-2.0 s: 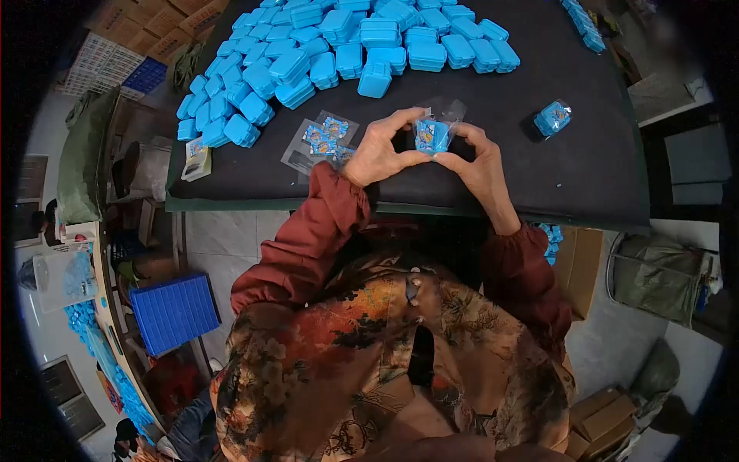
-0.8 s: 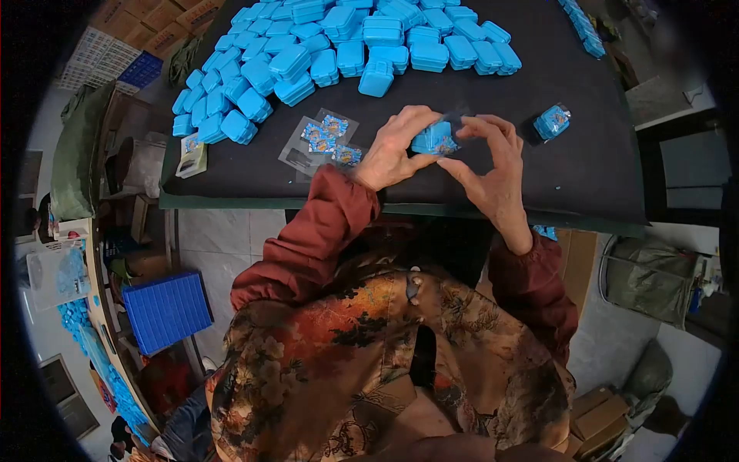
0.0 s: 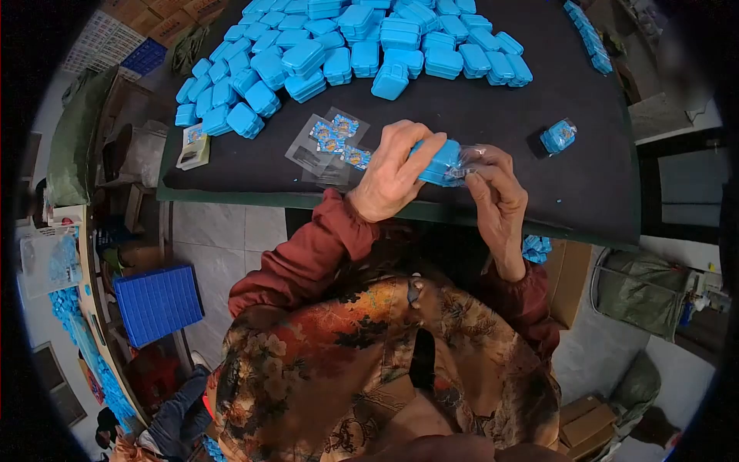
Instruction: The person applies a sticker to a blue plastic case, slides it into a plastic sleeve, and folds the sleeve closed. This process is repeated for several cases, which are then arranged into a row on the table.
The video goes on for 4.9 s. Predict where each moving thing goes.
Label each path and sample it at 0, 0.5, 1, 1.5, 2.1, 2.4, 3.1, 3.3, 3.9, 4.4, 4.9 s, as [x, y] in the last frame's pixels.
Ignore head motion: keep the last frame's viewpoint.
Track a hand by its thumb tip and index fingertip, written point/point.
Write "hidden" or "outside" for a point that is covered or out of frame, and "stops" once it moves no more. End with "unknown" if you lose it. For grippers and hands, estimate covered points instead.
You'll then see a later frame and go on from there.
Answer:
blue plastic case: [436, 163] [435, 167] [438, 149] [429, 142] [440, 159] [440, 164] [448, 157] [446, 159] [450, 162] stops
clear plastic sleeve with sticker: [462, 164] [465, 173] [451, 112] [436, 103] [454, 127] [457, 133] [457, 153] [450, 157] [452, 157] [451, 161] [449, 165]
left hand: [417, 169]/[443, 134] [421, 174]/[451, 153] [417, 149]/[437, 117] [401, 120]/[432, 112] [419, 131]/[442, 135] [426, 140]/[443, 131] [434, 174]/[441, 131] [431, 178]/[442, 140] [437, 185]/[442, 150] [443, 188]/[448, 151] [438, 189]/[448, 150]
right hand: [467, 179]/[469, 177] [452, 196]/[466, 177] [446, 172]/[463, 133] [462, 163]/[477, 137] [461, 169]/[464, 160] [461, 173]/[464, 169] [445, 170]/[464, 130] [437, 181]/[451, 145] [441, 185]/[449, 146] [447, 191]/[453, 157] [441, 188]/[454, 161]

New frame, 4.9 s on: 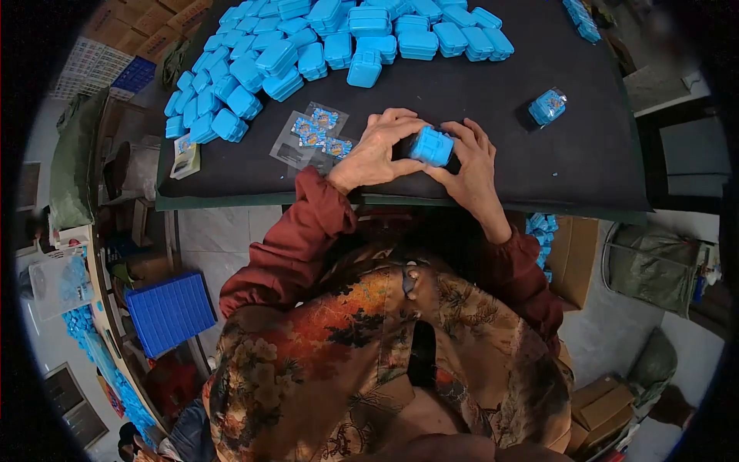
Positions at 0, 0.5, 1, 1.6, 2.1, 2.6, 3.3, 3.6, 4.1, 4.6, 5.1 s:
blue plastic case: [432, 147] [434, 157] [432, 142] [416, 144] [408, 146] [414, 152] [417, 150] [421, 156] [438, 155] stops
clear plastic sleeve with sticker: [432, 146] [434, 155] [432, 142] [412, 142] [405, 146] [411, 152] [416, 150] [421, 156] [435, 155] stops
left hand: [422, 171]/[429, 130] [416, 169]/[433, 137] [411, 150]/[405, 131] [396, 137]/[394, 111] [373, 134]/[396, 108] [393, 156]/[394, 106] [400, 154]/[407, 107] [406, 174]/[414, 108] [430, 172]/[425, 119] [440, 172]/[436, 119] [451, 188]/[442, 116]
right hand: [427, 170]/[438, 141] [433, 157]/[447, 125] [439, 148]/[450, 118] [420, 144]/[436, 117] [442, 160]/[447, 150] [440, 173]/[444, 171] [448, 169]/[452, 167] [458, 175]/[459, 175] [483, 156]/[470, 152] [482, 152]/[470, 155] [478, 145]/[464, 148]

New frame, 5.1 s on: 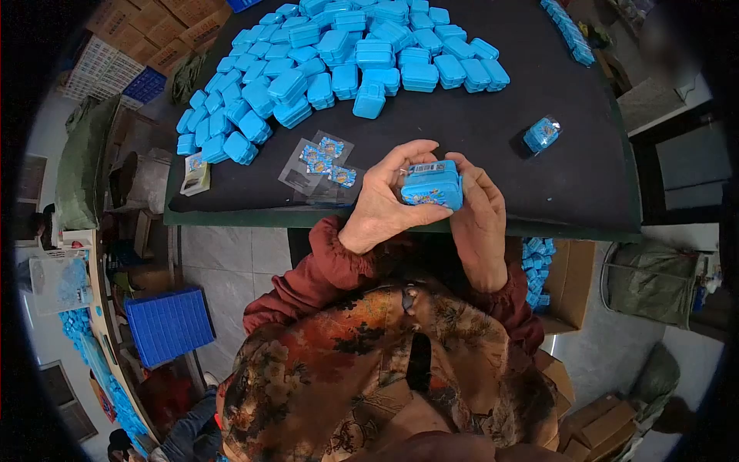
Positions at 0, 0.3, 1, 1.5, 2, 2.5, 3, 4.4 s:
blue plastic case: [432, 186] [436, 179] [429, 176] [417, 181] [417, 172] [418, 172] [565, 159] [598, 75]
clear plastic sleeve with sticker: [431, 186] [436, 179] [428, 177] [417, 183] [417, 172] [418, 171] [565, 159] [598, 75]
blue case in clear sleeve: [542, 134] [542, 134] [542, 134] [542, 134] [542, 134] [542, 134] [542, 134] [595, 66]
left hand: [447, 216]/[440, 150] [446, 191]/[440, 153] [430, 168]/[432, 147] [427, 160]/[427, 151] [423, 154]/[418, 148] [387, 145]/[380, 141] [349, 159]/[340, 145] [336, 196]/[335, 181]
right hand: [472, 176]/[460, 179] [462, 181]/[465, 178] [436, 180]/[438, 155] [433, 166]/[429, 161] [435, 153]/[437, 158] [405, 194]/[435, 129] [552, 162]/[583, 140] [587, 70]/[606, 75]

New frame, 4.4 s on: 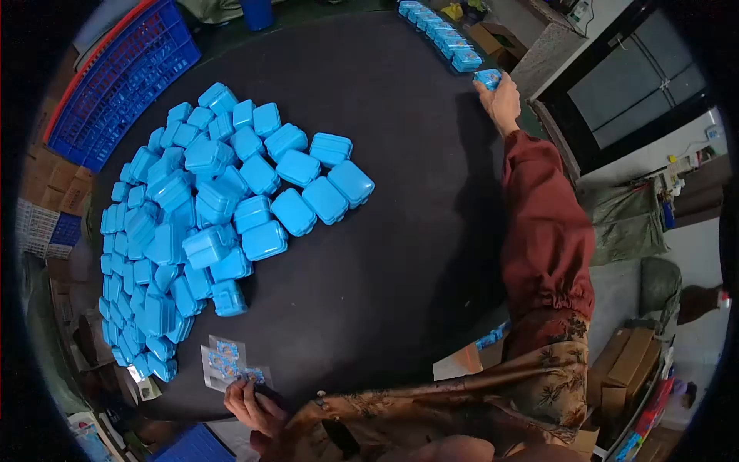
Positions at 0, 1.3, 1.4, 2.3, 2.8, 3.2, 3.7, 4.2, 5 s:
blue plastic case: [492, 83] [489, 87] [487, 85] [483, 114] stops
clear plastic sleeve with sticker: [492, 83] [489, 86] [487, 84] [483, 114] stops
blue case in clear sleeve: [485, 76] [485, 74] [484, 72] [473, 100] stops
clear plastic sleeve with sticker: [255, 375] [255, 375] [255, 375] [255, 375] [269, 365] [254, 395] [266, 392] [270, 400] [274, 408]
left hand: [256, 395]/[248, 381] [251, 394]/[240, 376] [263, 400]/[254, 383] [225, 411]/[215, 409] [235, 408]/[226, 405] [230, 418]/[249, 402] [244, 408]/[255, 408] [248, 421]/[259, 411] [183, 372]/[154, 355]
right hand: [475, 83]/[501, 76] [477, 93]/[515, 88] [476, 93]/[514, 87] [259, 389]/[230, 383] [292, 368]/[280, 372] [277, 402]/[256, 413] [263, 408]/[260, 389] [277, 409]/[281, 407] [295, 430]/[300, 429]

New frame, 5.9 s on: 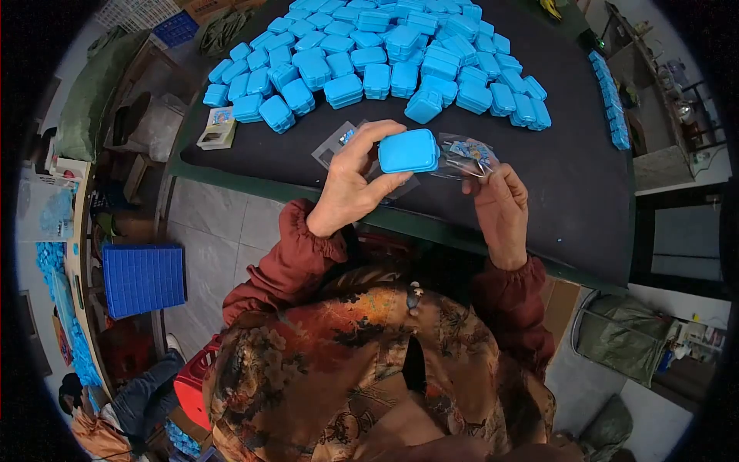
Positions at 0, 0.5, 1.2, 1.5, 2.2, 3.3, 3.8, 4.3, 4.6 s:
clear plastic sleeve with sticker: [466, 157] [469, 167] [464, 181] [466, 169] [477, 144] [475, 164] [454, 181] [433, 195] [432, 196]
blue plastic case: [408, 151] [415, 171] [426, 184] [425, 180] [441, 164] [451, 180] [432, 201] stops
left hand: [408, 177]/[403, 131] [412, 195]/[413, 153] [423, 204]/[442, 168] [418, 173]/[433, 154] [441, 185]/[438, 143] [449, 199]/[439, 168] [430, 232]/[454, 160] [432, 238]/[458, 156] [427, 230]/[447, 153]
right hand: [498, 174]/[488, 181] [498, 187]/[482, 193] [481, 201]/[472, 198] [474, 199]/[477, 186] [477, 190]/[489, 157] [476, 187]/[463, 173] [445, 200]/[432, 189] [427, 220]/[411, 205] [437, 214]/[418, 198]

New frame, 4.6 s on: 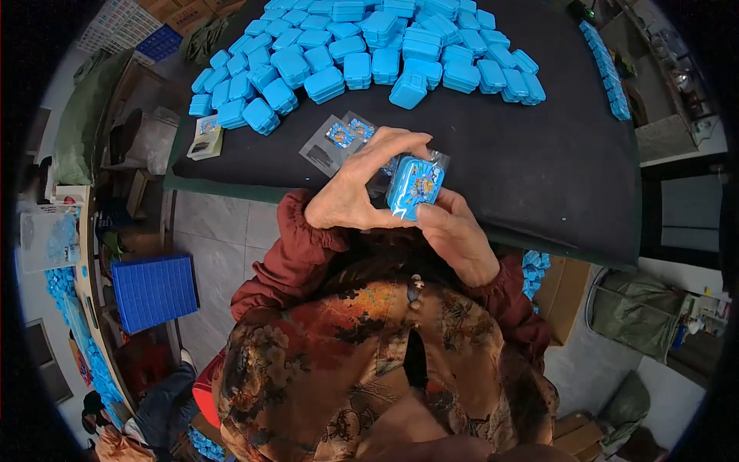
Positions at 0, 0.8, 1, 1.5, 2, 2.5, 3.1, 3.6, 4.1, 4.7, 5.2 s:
clear plastic sleeve with sticker: [418, 185] [435, 173] [443, 171] [486, 168] [638, 146] [630, 120] [624, 124] stops
blue plastic case: [416, 188] [435, 173] [443, 171] [485, 169] [638, 146] [630, 120] [624, 124] stops
clear plastic sleeve with sticker: hidden [371, 164] [371, 164] [371, 164] [371, 164] [371, 164] [371, 164] [371, 164] [394, 164] [409, 153] [402, 156]
left hand: [417, 220]/[429, 138] [433, 223]/[435, 122] [429, 226]/[431, 111] [468, 181]/[458, 130] [422, 207]/[426, 184] [416, 204]/[425, 184] [428, 212]/[433, 203] [379, 196]/[382, 191] [350, 152]/[343, 141] [385, 140]/[393, 133] [381, 150]/[391, 162]
right hand: [424, 203]/[406, 188] [436, 207]/[465, 123] [443, 201]/[485, 123] [477, 193]/[515, 126] [626, 144]/[651, 148] [618, 119]/[642, 133] [606, 220]/[618, 213] [408, 158]/[416, 149] [409, 165]/[419, 163] [409, 161]/[417, 140] [409, 161]/[411, 167]

